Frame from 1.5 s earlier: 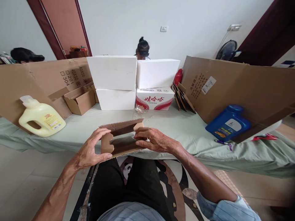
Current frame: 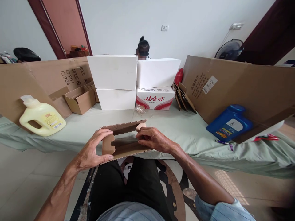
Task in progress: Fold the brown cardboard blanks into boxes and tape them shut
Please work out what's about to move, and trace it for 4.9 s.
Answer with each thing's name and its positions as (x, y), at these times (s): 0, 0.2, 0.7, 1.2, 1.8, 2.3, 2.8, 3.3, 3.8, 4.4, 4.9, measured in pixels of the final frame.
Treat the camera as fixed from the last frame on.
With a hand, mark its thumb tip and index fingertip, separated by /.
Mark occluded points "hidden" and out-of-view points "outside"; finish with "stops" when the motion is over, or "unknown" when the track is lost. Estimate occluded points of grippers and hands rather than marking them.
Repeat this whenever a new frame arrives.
left hand: (112, 153)/(113, 133) (112, 153)/(113, 134) (112, 155)/(112, 135) (112, 154)/(111, 137) (112, 153)/(111, 136) (113, 153)/(111, 134) (113, 152)/(112, 133) (112, 150)/(116, 135) (109, 165)/(108, 136) (110, 157)/(108, 137) (109, 155)/(107, 136)
right hand: (138, 141)/(137, 141) (137, 140)/(136, 142) (138, 138)/(139, 143) (140, 138)/(143, 145) (139, 138)/(141, 144) (139, 143)/(136, 141) (141, 140)/(138, 143) (144, 138)/(140, 140) (146, 134)/(142, 135) (149, 132)/(144, 131) (151, 131)/(146, 129)

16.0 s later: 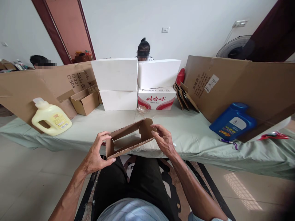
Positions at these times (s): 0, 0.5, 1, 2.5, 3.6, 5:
brown cardboard box blank: (130, 138) (130, 138) (128, 138) (126, 138) (122, 139) (133, 132)
left hand: (112, 155)/(111, 138) (112, 155)/(111, 138) (111, 156)/(109, 138) (103, 126)/(106, 128) unknown
right hand: (152, 131)/(149, 128) (152, 131)/(149, 128) (151, 130)/(147, 128) (144, 149)/(146, 127) (140, 154)/(135, 133) (157, 140)/(154, 140)

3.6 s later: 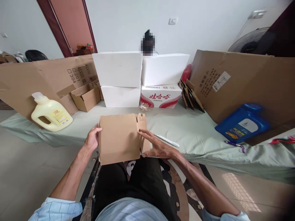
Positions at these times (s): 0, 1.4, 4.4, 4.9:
brown cardboard box blank: (124, 138) (135, 132) hidden hidden
open brown cardboard box: (86, 98) (86, 98) (86, 98) (79, 102)
right hand: (142, 155)/(137, 132) (161, 140)/(157, 141) unknown

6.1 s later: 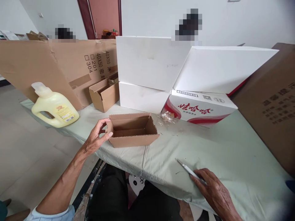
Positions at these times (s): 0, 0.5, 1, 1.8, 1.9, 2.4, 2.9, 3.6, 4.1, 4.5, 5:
open brown cardboard box: (132, 130) (136, 138) (140, 137) (143, 151) (143, 151) (141, 144) (140, 138) (148, 150) (148, 155) (144, 158) (147, 155)
white craft knife: (191, 173) (193, 168) (192, 166) (189, 164) (191, 166) (208, 183) stops
left hand: (112, 132)/(110, 121) (116, 147)/(114, 129) (119, 146)/(118, 126) (120, 161)/(119, 135) (120, 162)/(119, 136) (119, 155)/(118, 131) (119, 146)/(117, 126) (112, 148)/(119, 133) (115, 142)/(119, 137) unknown
right hand: (192, 175)/(193, 175) (194, 172)/(195, 174) (192, 167)/(191, 170) (185, 161)/(183, 162) (181, 160)/(179, 160) (175, 158)/(171, 155) (169, 153)/(164, 149) (177, 156)/(166, 151) unknown

